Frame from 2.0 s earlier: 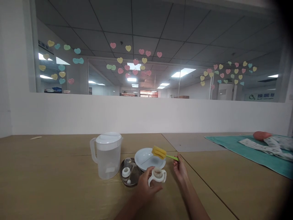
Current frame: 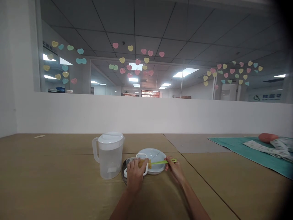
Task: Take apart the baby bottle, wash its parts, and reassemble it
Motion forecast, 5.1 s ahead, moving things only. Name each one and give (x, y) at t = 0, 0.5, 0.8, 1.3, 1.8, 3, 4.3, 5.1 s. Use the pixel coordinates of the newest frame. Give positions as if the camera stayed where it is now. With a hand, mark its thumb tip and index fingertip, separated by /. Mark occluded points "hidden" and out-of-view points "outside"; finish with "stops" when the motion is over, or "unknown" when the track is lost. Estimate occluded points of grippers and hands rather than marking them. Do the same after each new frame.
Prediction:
clear baby bottle with white handles: (140, 164) (132, 161) (139, 162) (161, 182) (156, 177) stops
yellow sponge brush with green handle: (157, 163) (174, 155) (177, 156) hidden hidden (168, 171) stops
thin wire straw brush: (155, 157) (155, 157) (155, 157) (155, 157) (155, 157) (155, 157) (162, 130) (160, 151)
clear straw with disc and weighted ball: (133, 174) (133, 174) (133, 174) (133, 174) (133, 174) hidden (139, 151) (149, 161)
left hand: (142, 166)/(148, 159) (133, 162)/(139, 154) (144, 164)/(137, 155) (163, 192)/(159, 171) (156, 179)/(152, 166) (134, 169)/(134, 170) (137, 152)/(138, 151) (150, 161)/(151, 159)
right hand: (165, 158)/(164, 161) (185, 157)/(184, 160) (185, 161)/(186, 162) (171, 167)/(169, 167) (170, 169)/(169, 169) (172, 158)/(170, 160) (157, 139)/(157, 137) (158, 152)/(158, 152)

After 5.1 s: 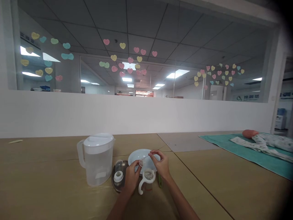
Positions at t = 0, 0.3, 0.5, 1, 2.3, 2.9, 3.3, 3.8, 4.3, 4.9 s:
thin wire straw brush: (151, 154) (152, 153) (147, 158) (146, 159) hidden hidden hidden hidden (147, 156) (150, 155)
right hand: (150, 154)/(150, 154) (149, 156)/(148, 157) (146, 159)/(145, 160) (152, 158)/(145, 160) (147, 161)/(141, 164) (145, 164)/(143, 158) (144, 163)/(144, 159) (144, 159)/(142, 159) (146, 157)/(145, 156) (150, 155)/(148, 157)

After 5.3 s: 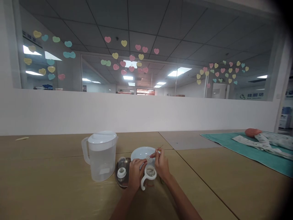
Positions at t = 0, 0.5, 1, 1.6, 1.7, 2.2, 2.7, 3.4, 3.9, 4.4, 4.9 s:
thin wire straw brush: (157, 152) (167, 150) (157, 155) (156, 155) (156, 155) (156, 155) (154, 157) (153, 157) (148, 160) hidden hidden
clear straw with disc and weighted ball: (146, 162) (141, 162) (144, 155) (146, 146) (148, 147) (149, 157) (152, 173) (151, 176) stops
white bottle collar with nipple: (122, 173) (122, 173) (122, 173) (122, 173) (122, 173) (122, 173) (122, 173) (130, 166) (136, 161) (146, 158) (150, 156)
left hand: (147, 162)/(148, 161) (143, 162)/(144, 161) (140, 161)/(144, 163) (147, 144)/(147, 143) (148, 144)/(147, 143) (148, 155)/(148, 154) (151, 167)/(154, 164) (123, 170)/(126, 167) (133, 158)/(134, 158) (145, 160)/(143, 159) (145, 159)/(144, 157)
right hand: (156, 151)/(155, 151) (170, 146)/(169, 148) (161, 153)/(160, 154) (161, 155)/(159, 155) (161, 155)/(159, 155) (160, 155)/(158, 155) (160, 155)/(159, 155) (166, 152)/(165, 154) (158, 154)/(157, 154) (147, 159)/(146, 152) (150, 159)/(149, 151)

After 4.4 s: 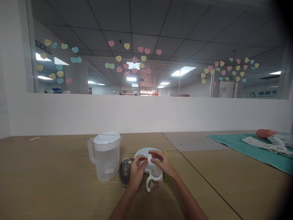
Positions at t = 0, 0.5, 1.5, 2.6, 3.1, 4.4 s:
white bottle collar with nipple: (149, 158) (153, 156) (156, 158) (163, 153) (160, 161) (158, 167)
left hand: (148, 161)/(146, 159) (149, 160)/(147, 157) (150, 161)/(146, 156) (158, 177)/(157, 168) (155, 177)/(157, 167) (159, 178)/(152, 163)
right hand: (151, 160)/(149, 153) (154, 160)/(152, 151) (157, 161)/(154, 153) (165, 154)/(163, 146) (161, 164)/(156, 155) (162, 173)/(155, 162)

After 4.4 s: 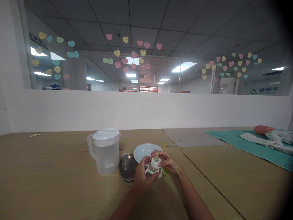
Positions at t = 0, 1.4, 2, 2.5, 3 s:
right hand: (160, 167)/(154, 157) (157, 169)/(150, 159) (156, 157)/(151, 156) (155, 153)/(153, 156) (157, 152)/(154, 155)

